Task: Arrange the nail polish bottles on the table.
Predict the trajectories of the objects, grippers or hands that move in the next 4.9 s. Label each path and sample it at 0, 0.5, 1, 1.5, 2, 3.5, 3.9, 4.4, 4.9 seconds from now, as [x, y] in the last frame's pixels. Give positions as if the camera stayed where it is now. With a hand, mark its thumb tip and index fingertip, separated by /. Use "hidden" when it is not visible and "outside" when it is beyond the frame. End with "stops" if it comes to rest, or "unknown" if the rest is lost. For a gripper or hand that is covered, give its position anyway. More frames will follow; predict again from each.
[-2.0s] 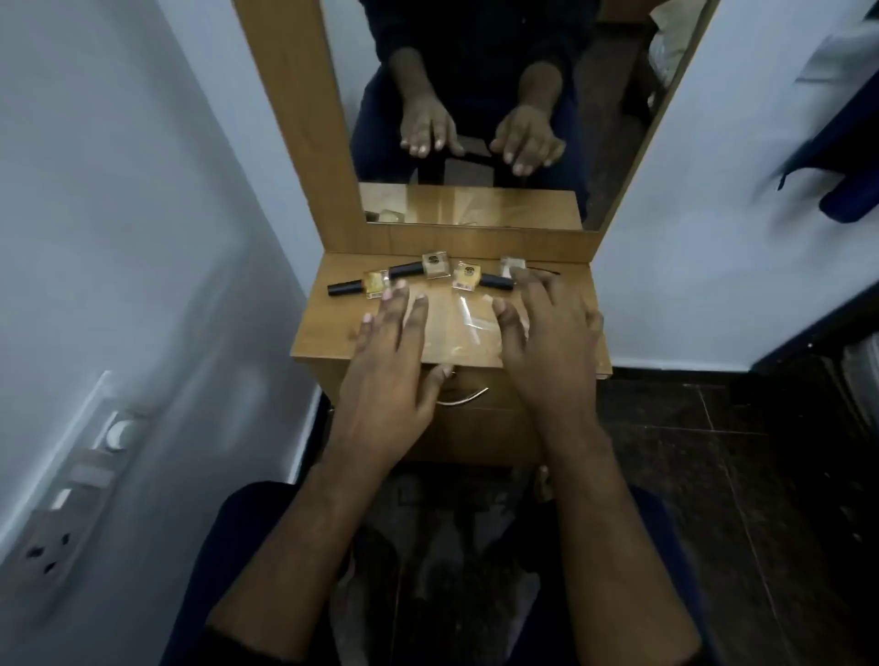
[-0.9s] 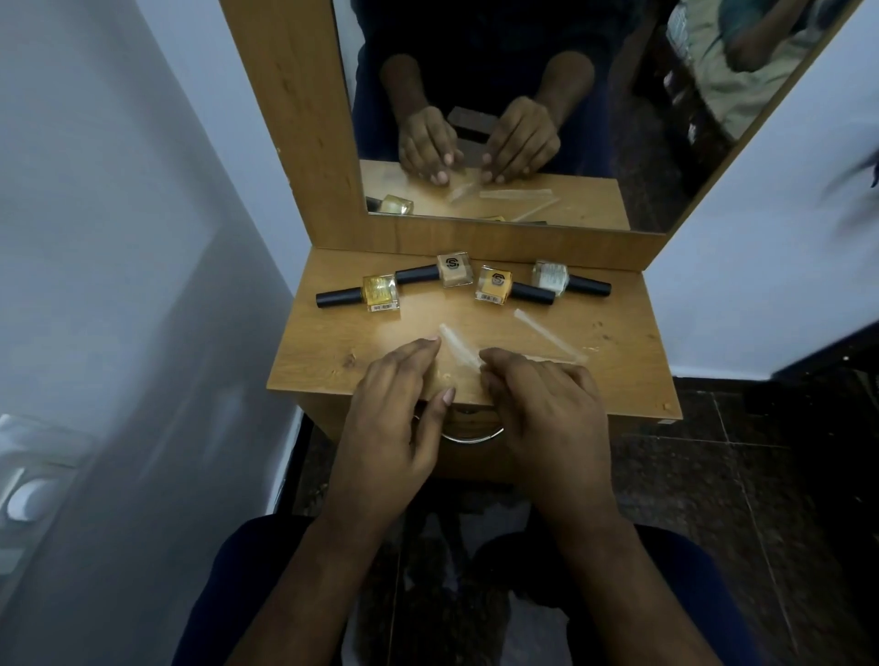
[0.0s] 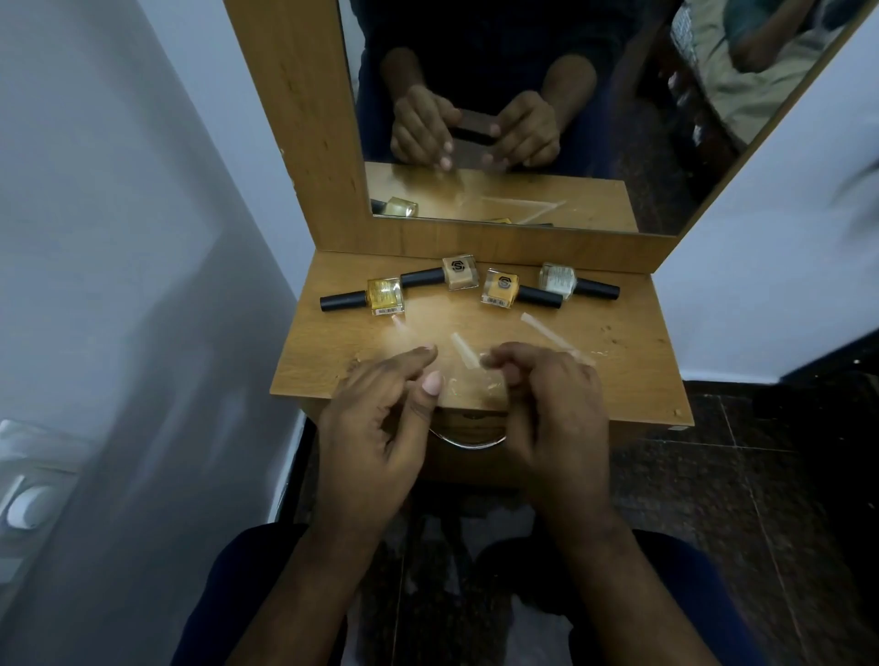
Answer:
black nail polish cap with brush: [343, 301] [343, 301] [343, 301] [343, 301] [343, 301] [343, 301] [343, 301] [343, 301] [351, 284]
clear plastic strip: [407, 336] [422, 342] [472, 340] [466, 346] [450, 329] [415, 356] stops
left hand: [427, 373]/[432, 351] [424, 356]/[439, 346] [496, 371]/[493, 340] [461, 366]/[478, 337] [423, 357]/[411, 333] [383, 370]/[381, 333] [370, 303]/[330, 274] [367, 300]/[336, 276] [344, 290]/[313, 240]
right hand: [506, 378]/[494, 354] [493, 384]/[489, 365] [554, 364]/[553, 323] [499, 377]/[512, 331] [477, 363]/[482, 340] [463, 353]/[465, 342] [471, 346]/[468, 335] [456, 347]/[463, 331] [380, 285]/[358, 244]

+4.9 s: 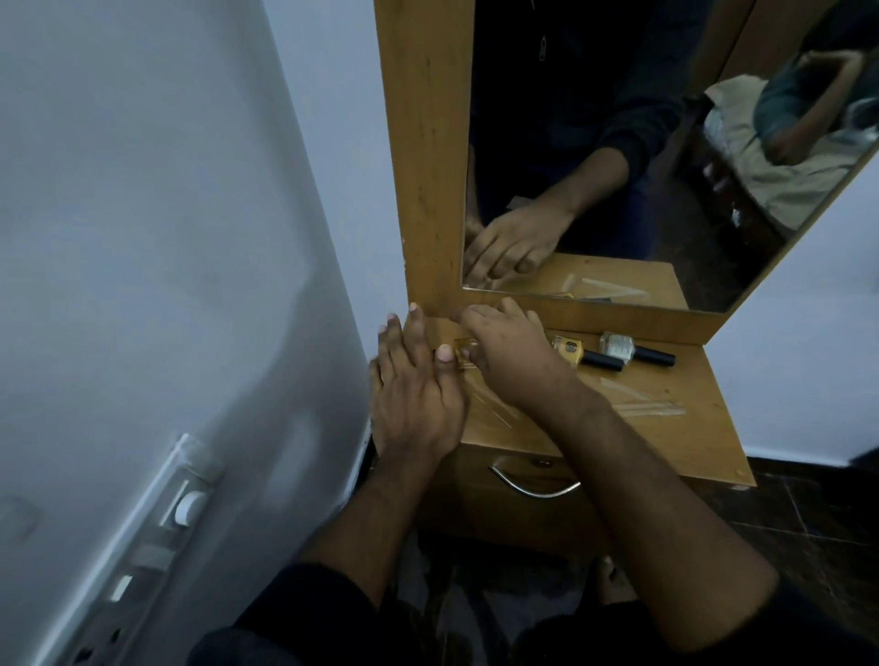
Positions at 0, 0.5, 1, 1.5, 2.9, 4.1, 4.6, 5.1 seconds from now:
yellow nail polish bottle: [464, 352] [469, 345] [495, 362] stops
orange nail polish bottle: [569, 352] [569, 352] [569, 352] [567, 355] [526, 368] [537, 363] stops
white nail polish bottle: [618, 347] [618, 347] [618, 347] [618, 347] [618, 347] [614, 346] [585, 366] [577, 364]
black nail polish cap with brush: [445, 341] [449, 328] [499, 341] stops
left hand: [444, 345]/[414, 305] [462, 342]/[426, 294] [492, 369]/[463, 317] [501, 373]/[470, 305] [494, 371]/[463, 312] [526, 424]/[500, 363] [550, 455]/[527, 399] [524, 425]/[501, 374]
right hand: [465, 343]/[447, 309] [466, 354]/[455, 307] [476, 368]/[491, 348] [557, 355]/[565, 326] [527, 371]/[506, 323] [661, 349]/[647, 342] [604, 348]/[601, 333] [565, 328]/[576, 304]

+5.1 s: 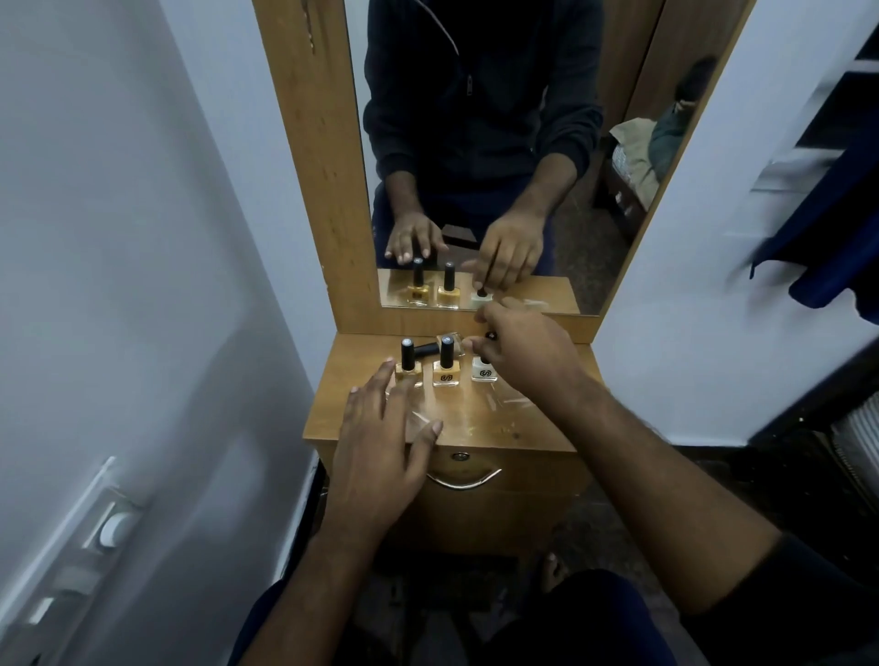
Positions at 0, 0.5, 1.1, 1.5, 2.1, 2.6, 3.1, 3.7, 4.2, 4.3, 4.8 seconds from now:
beige nail polish bottle: [449, 345] [436, 345] [410, 316] [476, 320] [529, 352] [523, 356] stops
clear plastic strip: [490, 398] [490, 398] [490, 398] [490, 398] [490, 398] [490, 398] [490, 398] [490, 398] [479, 401] [468, 400] [446, 405]
left hand: [433, 420]/[413, 378] [407, 347]/[386, 321] [421, 367]/[392, 326] [454, 369]/[419, 323] [524, 406]/[516, 374] [485, 360]/[488, 323] [489, 334]/[486, 327] [439, 427]/[434, 409] [464, 440]/[452, 417] [462, 443]/[456, 420] [444, 444]/[431, 402]
right hand: [466, 335]/[476, 315] [446, 342]/[419, 344] [418, 321]/[404, 313] [487, 306]/[482, 283] [531, 332]/[537, 321] [545, 358]/[548, 355] [548, 404]/[541, 398] [497, 424]/[494, 407] [484, 432]/[486, 399] [477, 431]/[475, 399] [458, 426]/[460, 384]

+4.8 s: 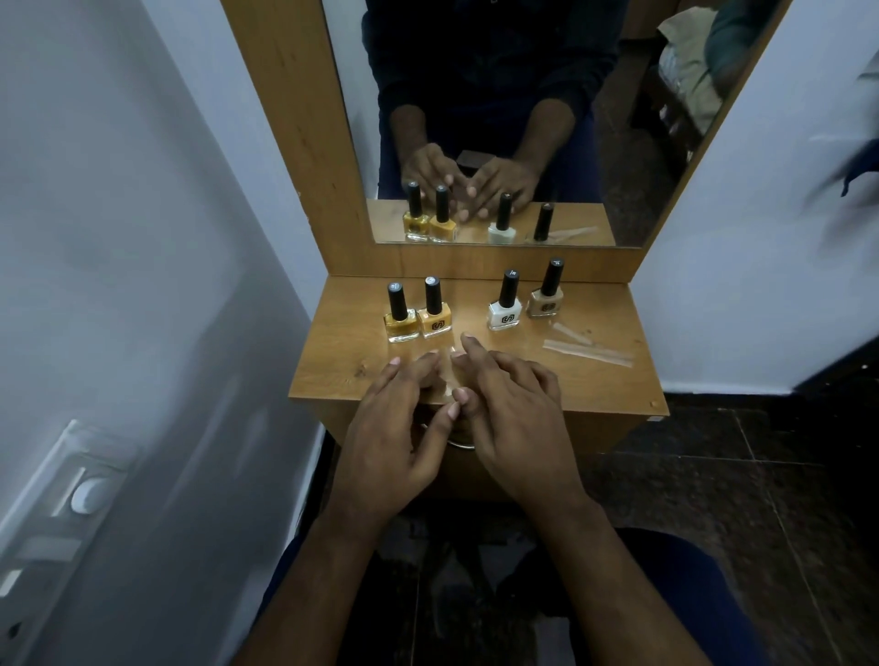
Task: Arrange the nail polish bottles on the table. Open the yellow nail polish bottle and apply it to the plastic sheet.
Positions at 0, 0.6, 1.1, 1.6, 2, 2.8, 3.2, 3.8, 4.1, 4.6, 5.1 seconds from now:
yellow nail polish bottle: [401, 325] [401, 325] [401, 325] [401, 325] [401, 325] [401, 325] [401, 325] [401, 325] [401, 325] [391, 326] [383, 354]
black nail polish cap with brush: [397, 301] [397, 301] [397, 301] [397, 301] [397, 301] [397, 301] [397, 301] [397, 301] [397, 301] [392, 305] [394, 339]
clear plastic strip: [588, 353] [570, 347] [576, 359] [580, 373] [573, 382] [556, 388] [535, 365] stops
clear plastic strip: [573, 334] [573, 334] [568, 343] [563, 352] [584, 334] [573, 342] [574, 345] stops
left hand: [449, 405]/[434, 356] [490, 394]/[485, 366] [570, 387]/[561, 337] [561, 389]/[555, 364] [557, 392]/[562, 352] [561, 391]/[542, 350] [506, 380]/[490, 347] [393, 399]/[389, 368] [381, 383]/[377, 350] [379, 362]/[377, 325] [378, 364]/[343, 313]
right hand: [465, 385]/[469, 335] [580, 373]/[584, 365] [580, 396]/[575, 375] [577, 379]/[585, 343] [583, 370]/[609, 320] [575, 371]/[591, 319] [528, 364]/[539, 321] [428, 361]/[426, 337] [412, 349]/[407, 323] [393, 323]/[388, 285] [398, 344]/[393, 325]

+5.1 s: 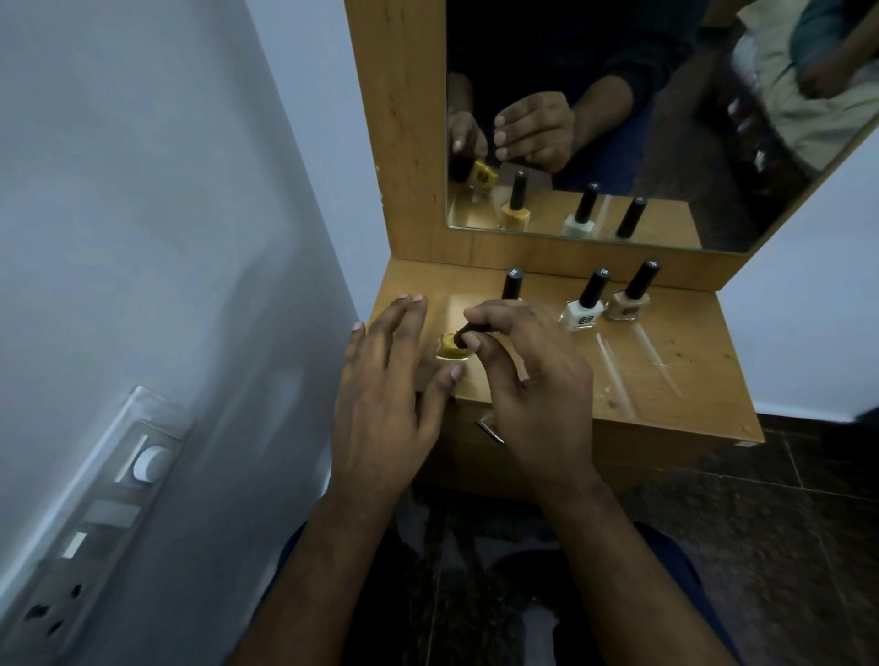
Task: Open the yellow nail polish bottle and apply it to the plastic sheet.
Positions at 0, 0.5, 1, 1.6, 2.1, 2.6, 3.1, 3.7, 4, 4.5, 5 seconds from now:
yellow nail polish bottle: [453, 346] [479, 419] [450, 427] [465, 506] [459, 478] [474, 486] [496, 462] [487, 474] [486, 465] [470, 489] [478, 466]
black nail polish cap with brush: [471, 332] [535, 389] [539, 410] [511, 465] [502, 428] [517, 423] [532, 414] [521, 418] [537, 410] [517, 426] [534, 409]
left hand: [452, 357]/[417, 300] [513, 443]/[485, 435] [474, 463]/[475, 442] [444, 478]/[503, 509] [449, 442]/[498, 506] [477, 435]/[507, 502] [471, 433]/[508, 440] [479, 423]/[508, 443] [517, 460]/[506, 432] [476, 435]/[496, 512] [508, 442]/[514, 442]
right hand: [478, 338]/[475, 318] [509, 397]/[512, 372] [518, 398]/[506, 426] [472, 466]/[480, 488] [481, 422]/[477, 447] [497, 421]/[494, 448] [517, 405]/[506, 435] [499, 412]/[494, 434] [524, 398]/[512, 424] [505, 418]/[489, 445] [516, 403]/[509, 426]

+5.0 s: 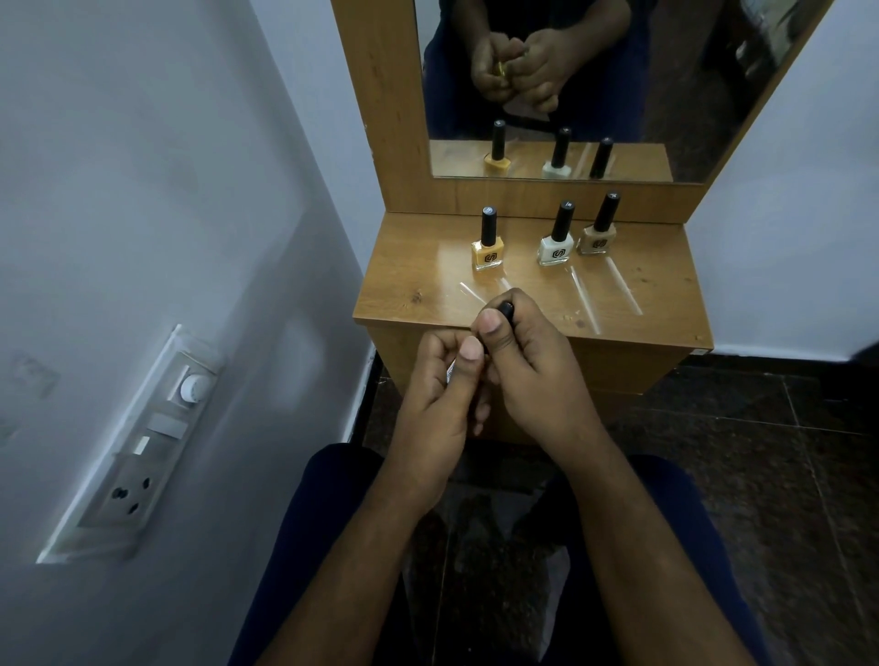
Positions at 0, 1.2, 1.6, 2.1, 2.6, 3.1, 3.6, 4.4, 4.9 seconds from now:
yellow nail polish bottle: [456, 365] [458, 356] [439, 348] [426, 282] [434, 258] stops
black nail polish cap with brush: [500, 317] [516, 315] [532, 305] [547, 296] [551, 288] [547, 286] [556, 276] [535, 273] [513, 280]
left hand: [477, 340]/[486, 348] [472, 345]/[472, 340] [449, 336]/[446, 329] [456, 285]/[431, 264] [456, 263]/[434, 246] [440, 301]/[429, 280] [484, 337]/[471, 309] [496, 338]/[462, 306] [498, 346]/[472, 302]
right hand: [481, 308]/[480, 332] [507, 298]/[493, 317] [535, 287]/[512, 298] [532, 295]/[537, 279] [540, 288]/[542, 270] [535, 287]/[536, 271] [543, 279]/[545, 263] [526, 270]/[527, 257] [505, 280]/[503, 270]

